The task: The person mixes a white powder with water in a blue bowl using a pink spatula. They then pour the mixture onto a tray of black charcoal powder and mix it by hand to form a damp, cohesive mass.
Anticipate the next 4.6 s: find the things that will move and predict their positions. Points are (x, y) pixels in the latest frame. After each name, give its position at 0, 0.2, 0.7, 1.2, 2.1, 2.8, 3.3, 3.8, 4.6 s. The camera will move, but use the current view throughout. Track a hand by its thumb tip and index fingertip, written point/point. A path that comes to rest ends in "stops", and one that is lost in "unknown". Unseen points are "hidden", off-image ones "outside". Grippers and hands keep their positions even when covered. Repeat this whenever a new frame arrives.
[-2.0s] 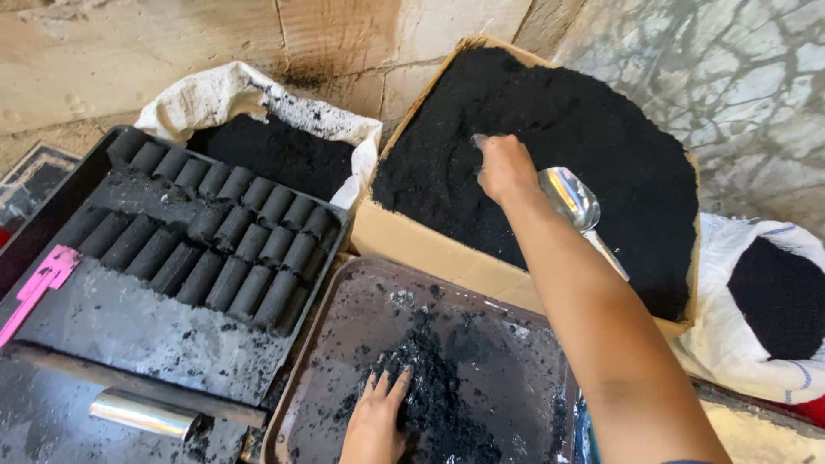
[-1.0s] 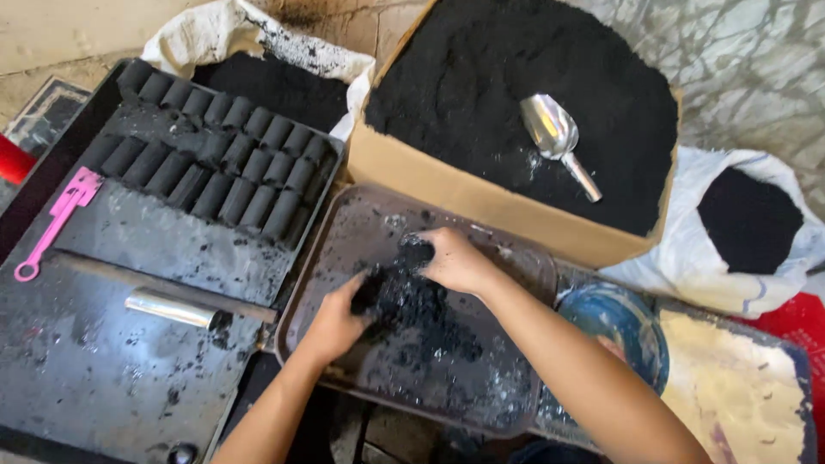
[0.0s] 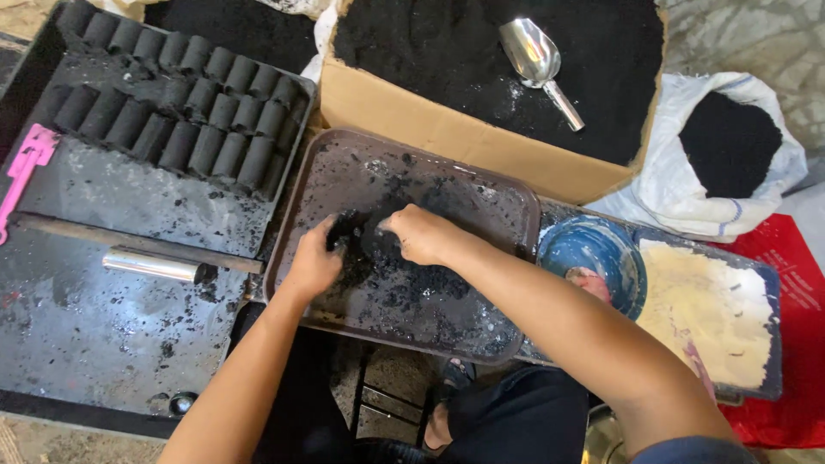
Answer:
damp black charcoal mixture: (380, 247) (385, 243) (385, 243) (394, 239) (395, 236) (386, 255) (392, 236) (389, 232) (392, 242)
left hand: (350, 243)/(349, 217) (351, 244)/(351, 218) (351, 243)/(349, 216) (377, 262)/(376, 220) (378, 256)/(391, 220) (374, 287)/(385, 232) (371, 236)/(388, 216) (357, 222)/(370, 214) (375, 247)/(382, 241)
right hand: (407, 242)/(385, 233) (416, 226)/(411, 221) (415, 223)/(402, 225) (417, 254)/(406, 231) (399, 256)/(397, 222) (395, 268)/(386, 223) (419, 237)/(413, 210) (422, 237)/(419, 203) (418, 246)/(395, 214)

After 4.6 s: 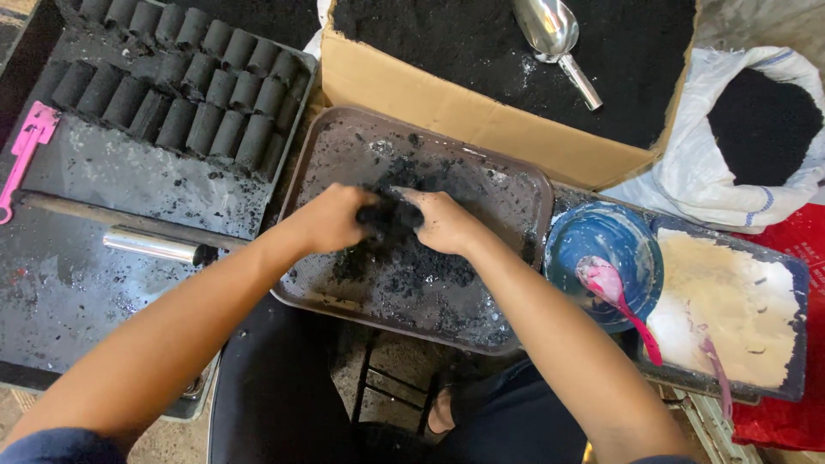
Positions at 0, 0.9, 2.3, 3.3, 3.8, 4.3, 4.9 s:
damp black charcoal mixture: (389, 224) (389, 222) (381, 229) (410, 215) (396, 230) (398, 219) (399, 223)
left hand: (371, 230)/(379, 223) (372, 239)/(379, 193) (355, 214)/(370, 204) (378, 193)/(370, 159) (380, 246)/(390, 205) (377, 204)/(400, 184) (376, 217)/(385, 212)
right hand: (416, 229)/(394, 195) (409, 235)/(394, 206) (415, 251)/(397, 226) (449, 204)/(455, 186) (408, 252)/(406, 210) (415, 222)/(412, 189) (429, 216)/(427, 195)

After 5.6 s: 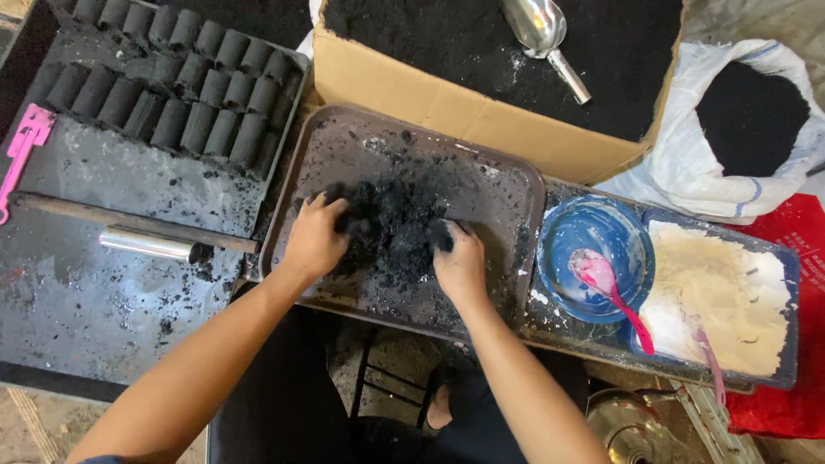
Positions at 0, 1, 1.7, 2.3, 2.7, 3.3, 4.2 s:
left hand: (342, 230)/(350, 211) (372, 242)/(388, 226) (373, 268)/(361, 200) (373, 236)/(383, 210) (349, 215)/(365, 195) (364, 203)/(373, 198) (357, 217)/(372, 205)
right hand: (432, 243)/(432, 225) (410, 237)/(406, 204) (405, 230)/(401, 201) (413, 237)/(403, 202) (416, 218)/(414, 198) (423, 218)/(412, 205) (421, 230)/(415, 201)

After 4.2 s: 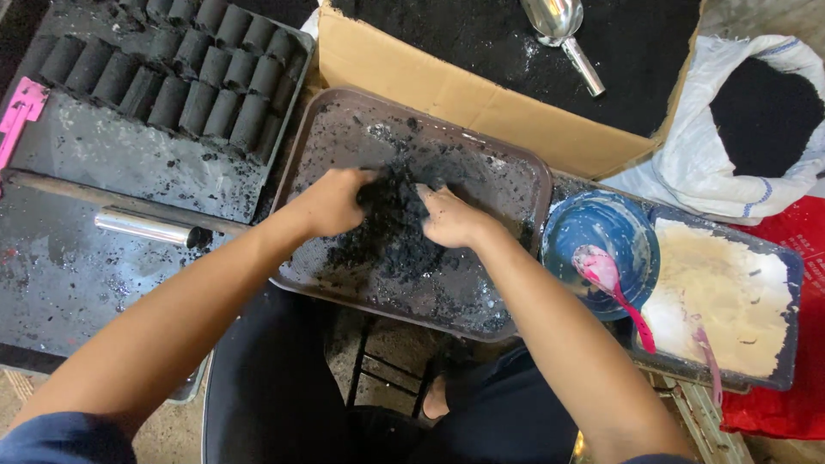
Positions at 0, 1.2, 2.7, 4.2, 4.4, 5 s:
damp black charcoal mixture: (391, 217) (398, 212) (410, 204) (406, 189) (400, 191) (409, 199)
left hand: (361, 204)/(376, 192) (376, 238)/(364, 193) (372, 190)/(394, 170) (392, 193)/(398, 148) (370, 184)/(388, 157) (388, 186)/(414, 167)
right hand: (426, 220)/(420, 189) (422, 238)/(421, 220) (434, 207)/(437, 159) (420, 196)/(428, 162) (421, 202)/(427, 162) (426, 192)/(427, 167)

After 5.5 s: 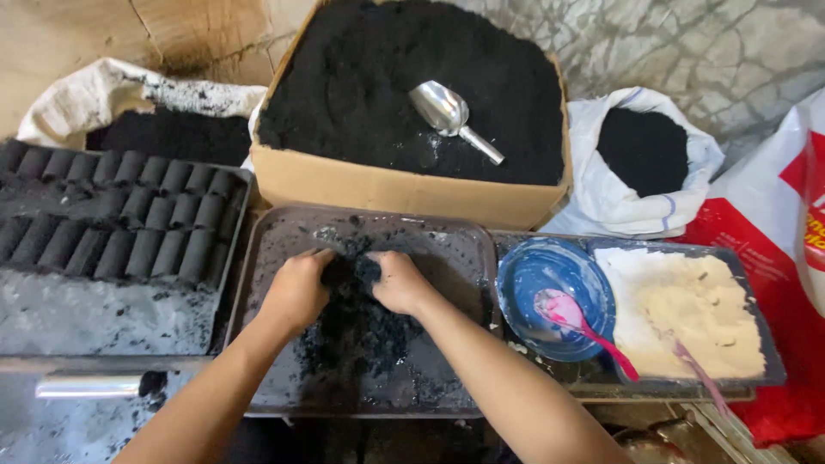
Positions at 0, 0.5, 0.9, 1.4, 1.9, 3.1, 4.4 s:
damp black charcoal mixture: (351, 291) (347, 304) (354, 300) (343, 323) (343, 297) (339, 306) (333, 320)
left hand: (319, 285)/(335, 260) (320, 291)/(338, 272) (309, 333)/(323, 296) (330, 350)/(328, 291) (314, 302)/(329, 275) (305, 297)/(321, 287) (302, 389)/(282, 306)
right hand: (373, 278)/(364, 271) (366, 294)/(354, 269) (373, 288)/(373, 266) (360, 344)/(341, 303) (367, 301)/(360, 270) (365, 303)/(361, 295) (385, 357)/(382, 318)

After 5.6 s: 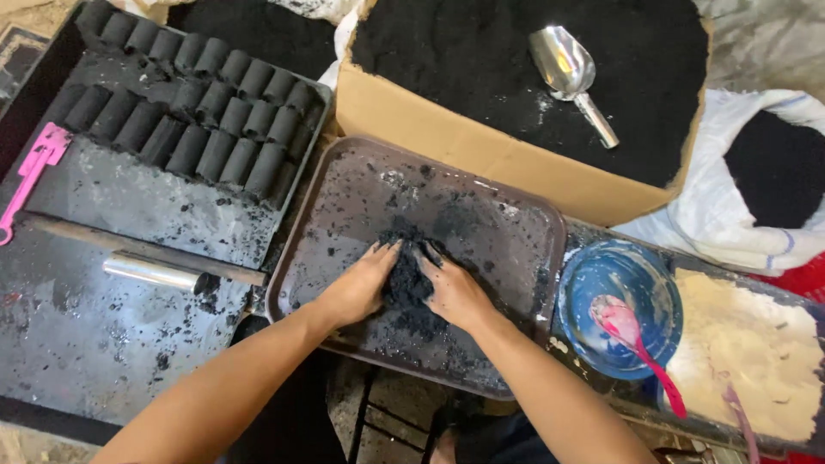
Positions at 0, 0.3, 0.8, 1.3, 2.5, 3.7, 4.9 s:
damp black charcoal mixture: (406, 277) (408, 271) (423, 255) (427, 257) (411, 264) (411, 271) (421, 279)
left hand: (371, 304)/(393, 246) (380, 277)/(401, 239) (388, 261)/(411, 218) (407, 262)/(423, 238) (383, 247)/(400, 238) (375, 259)/(394, 250) (404, 283)/(383, 223)
right hand: (430, 295)/(416, 261) (434, 279)/(422, 252) (441, 261)/(455, 239) (437, 248)/(436, 238) (436, 259)/(432, 255) (435, 276)/(432, 254) (422, 283)/(420, 280)

